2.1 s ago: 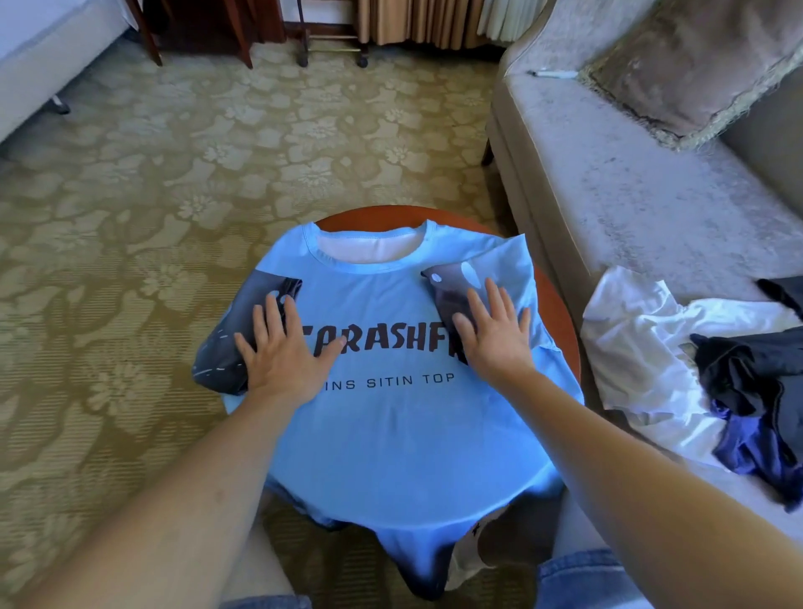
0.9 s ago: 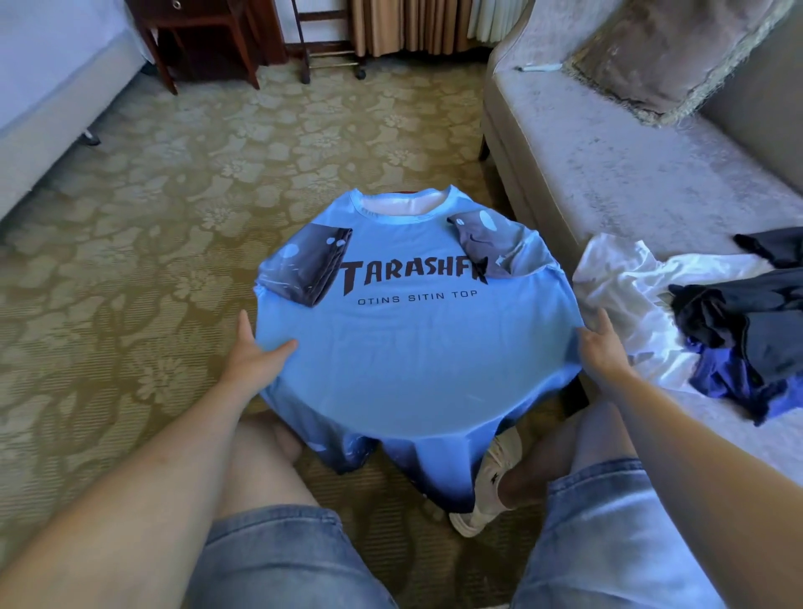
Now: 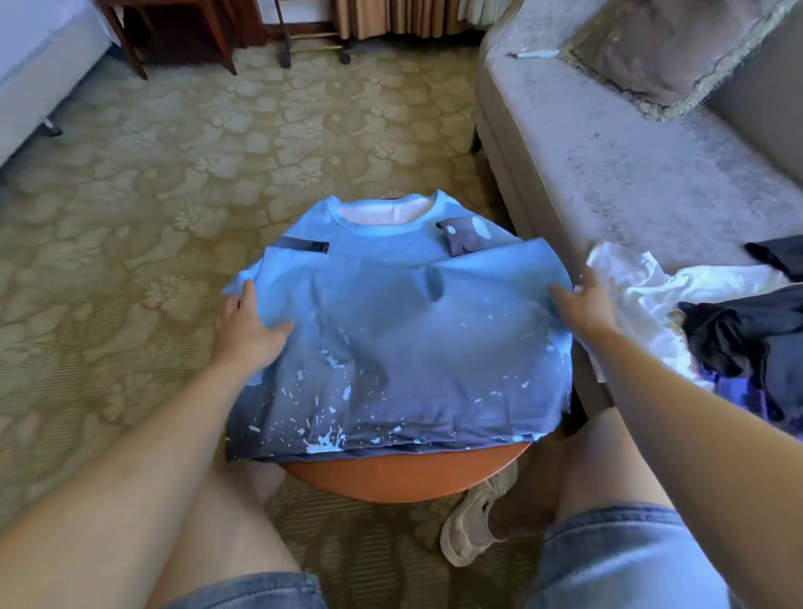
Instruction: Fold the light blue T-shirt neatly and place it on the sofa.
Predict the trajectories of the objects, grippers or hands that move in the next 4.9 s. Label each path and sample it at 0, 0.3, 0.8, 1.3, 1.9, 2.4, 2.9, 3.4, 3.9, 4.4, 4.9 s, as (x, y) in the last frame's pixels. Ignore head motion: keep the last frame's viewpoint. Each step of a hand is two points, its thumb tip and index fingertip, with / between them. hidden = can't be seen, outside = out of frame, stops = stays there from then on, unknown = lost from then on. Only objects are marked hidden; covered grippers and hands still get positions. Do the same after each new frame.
light blue T-shirt: (401, 333) (404, 333) (390, 330) (387, 316) (385, 317) (426, 356) (422, 390) (410, 489) (399, 427) (398, 299) (400, 300)
left hand: (293, 319)/(247, 283) (275, 356)/(208, 336) (190, 338)/(209, 324) (251, 377)/(242, 334) (252, 356)/(240, 319) (291, 361)/(275, 340) (235, 394)/(236, 358) (101, 425)/(128, 451) (41, 386)/(64, 383) (160, 183)/(171, 196) (328, 246)/(300, 220)
right hand: (545, 286)/(566, 269) (570, 318)/(564, 329) (550, 296)/(548, 264) (520, 336)/(541, 314) (500, 340)/(505, 346) (592, 406)/(587, 396) (638, 433)/(624, 414) (711, 395)/(687, 417) (749, 298)/(718, 320) (603, 171)/(597, 179) (466, 254)/(489, 233)

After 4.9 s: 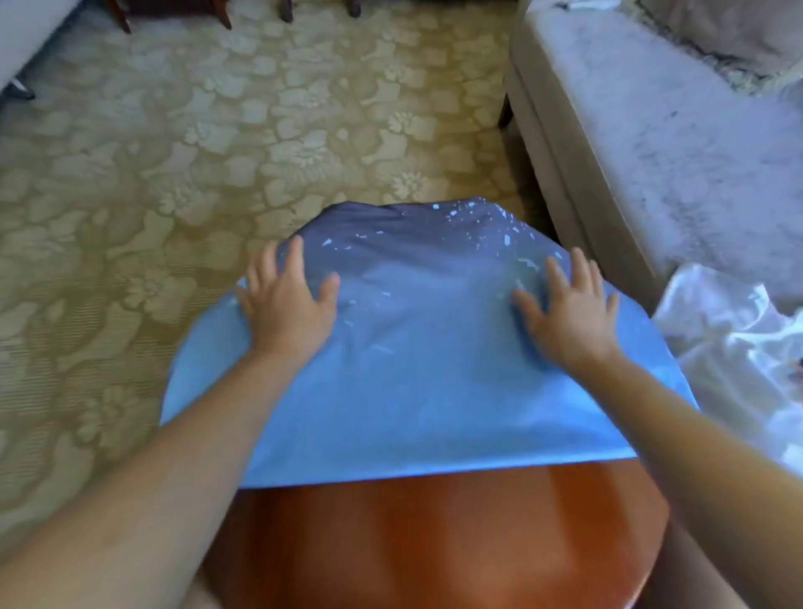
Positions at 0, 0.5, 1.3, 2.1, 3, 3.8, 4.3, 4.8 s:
light blue T-shirt: (427, 352) (445, 383) (426, 389) (430, 398) (330, 423) (378, 390) (386, 376) (390, 407)
left hand: (331, 277)/(291, 237) (363, 387)/(318, 340) (255, 424)/(156, 393) (252, 419)/(229, 340) (239, 360)/(209, 259) (400, 445)/(353, 391) (394, 451)/(352, 367) (320, 396)/(247, 360)
right hand: (522, 291)/(551, 260) (525, 378)/(555, 331) (523, 386)/(552, 336) (557, 393)/(584, 342) (448, 380)/(468, 338) (428, 447)/(414, 434) (434, 365)/(444, 323) (490, 378)/(539, 321)

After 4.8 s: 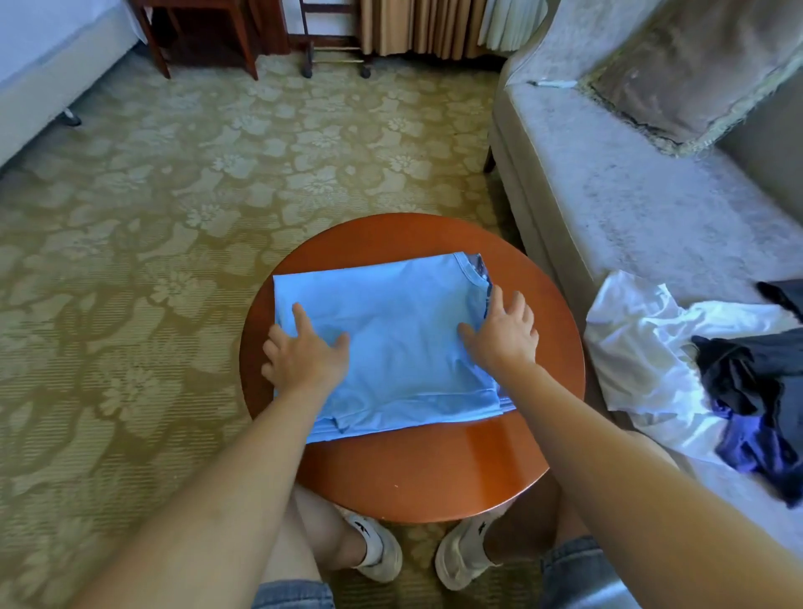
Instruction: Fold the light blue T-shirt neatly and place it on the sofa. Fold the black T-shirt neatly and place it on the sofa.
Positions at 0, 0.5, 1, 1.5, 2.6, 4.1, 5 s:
light blue T-shirt: (391, 342) (401, 342) (395, 340) (397, 346) (624, 465) outside outside
black T-shirt: (755, 374) (755, 374) (755, 374) (755, 374) (755, 374) (755, 374) outside
left hand: (343, 329)/(292, 303) (347, 329)/(303, 299) (347, 326)/(302, 299) (321, 328)/(277, 302) (536, 384)/(532, 321) outside (629, 359)/(615, 326)
right hand: (461, 323)/(497, 288) (470, 308)/(516, 270) (463, 311)/(506, 264) (496, 333)/(491, 292) outside outside (795, 400)/(802, 378)

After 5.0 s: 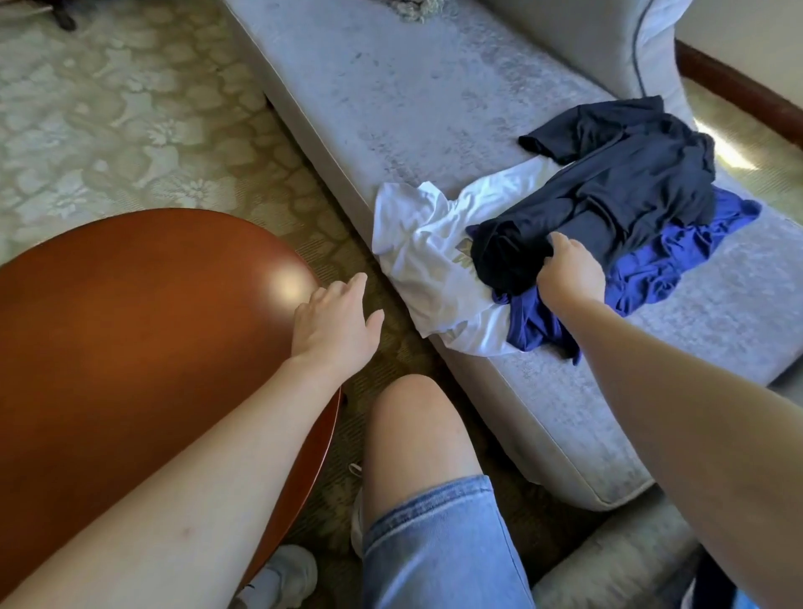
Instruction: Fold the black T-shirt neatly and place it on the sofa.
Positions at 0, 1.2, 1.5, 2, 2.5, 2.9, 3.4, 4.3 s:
black T-shirt: (602, 195) (506, 249) (355, 219) outside outside (117, 410) (118, 389) outside
left hand: (379, 302)/(359, 268) (546, 508)/(455, 299) outside unknown

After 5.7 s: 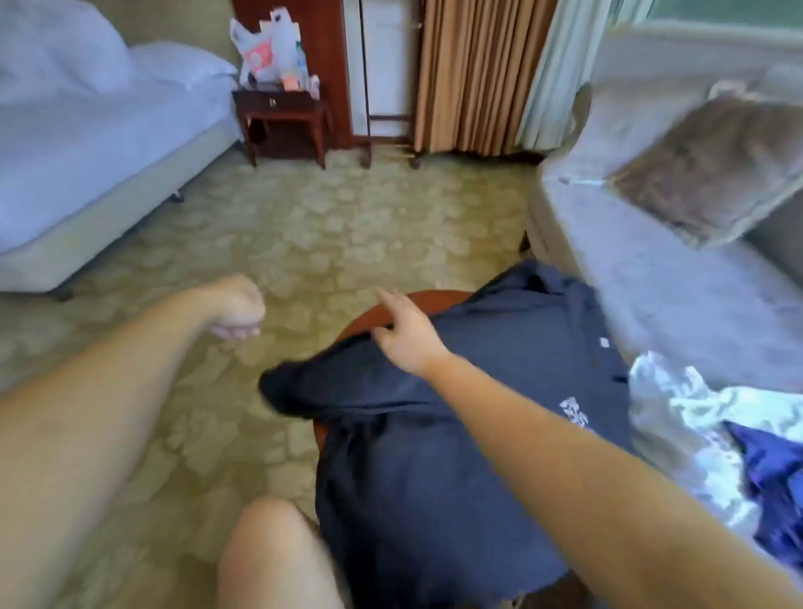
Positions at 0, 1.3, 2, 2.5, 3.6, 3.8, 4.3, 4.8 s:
black T-shirt: (464, 446) (452, 422) (461, 427) (456, 426) (466, 427) (463, 428) (461, 426) (460, 422)
left hand: (253, 315)/(260, 326) (411, 377)/(388, 351) (424, 396)/(395, 366) (388, 362)/(375, 338) (350, 340)/(349, 314) (303, 370)/(284, 339) (336, 348)/(306, 354) (323, 343)/(311, 335)
right hand: (376, 336)/(377, 300) (497, 397)/(518, 374) (512, 420)/(534, 395) (426, 370)/(440, 344) (417, 371)/(435, 347) stops

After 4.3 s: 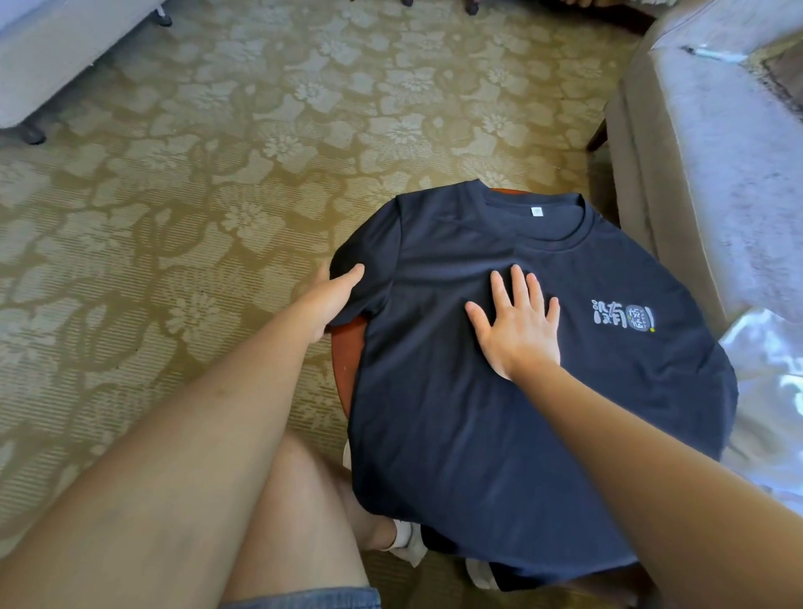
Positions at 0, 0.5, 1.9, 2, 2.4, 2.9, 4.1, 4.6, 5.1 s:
black T-shirt: (521, 383) (520, 378) (506, 380) (505, 380) (497, 375) (501, 383) (510, 374) (493, 383) (492, 376)
left hand: (365, 258)/(322, 258) (346, 248)/(330, 233) (456, 271)/(424, 217) (457, 301)/(422, 256) (453, 311)/(414, 259) (457, 309)/(407, 269) (632, 341)/(611, 299) (462, 298)/(439, 246) (456, 296)/(425, 256)
right hand: (473, 303)/(499, 272) (474, 300)/(501, 268) (516, 327)/(544, 290) (526, 339)/(553, 305) (527, 341)/(553, 306) (547, 362)/(570, 330) (727, 321)/(754, 280) (560, 322)/(559, 275) (571, 334)/(595, 305)

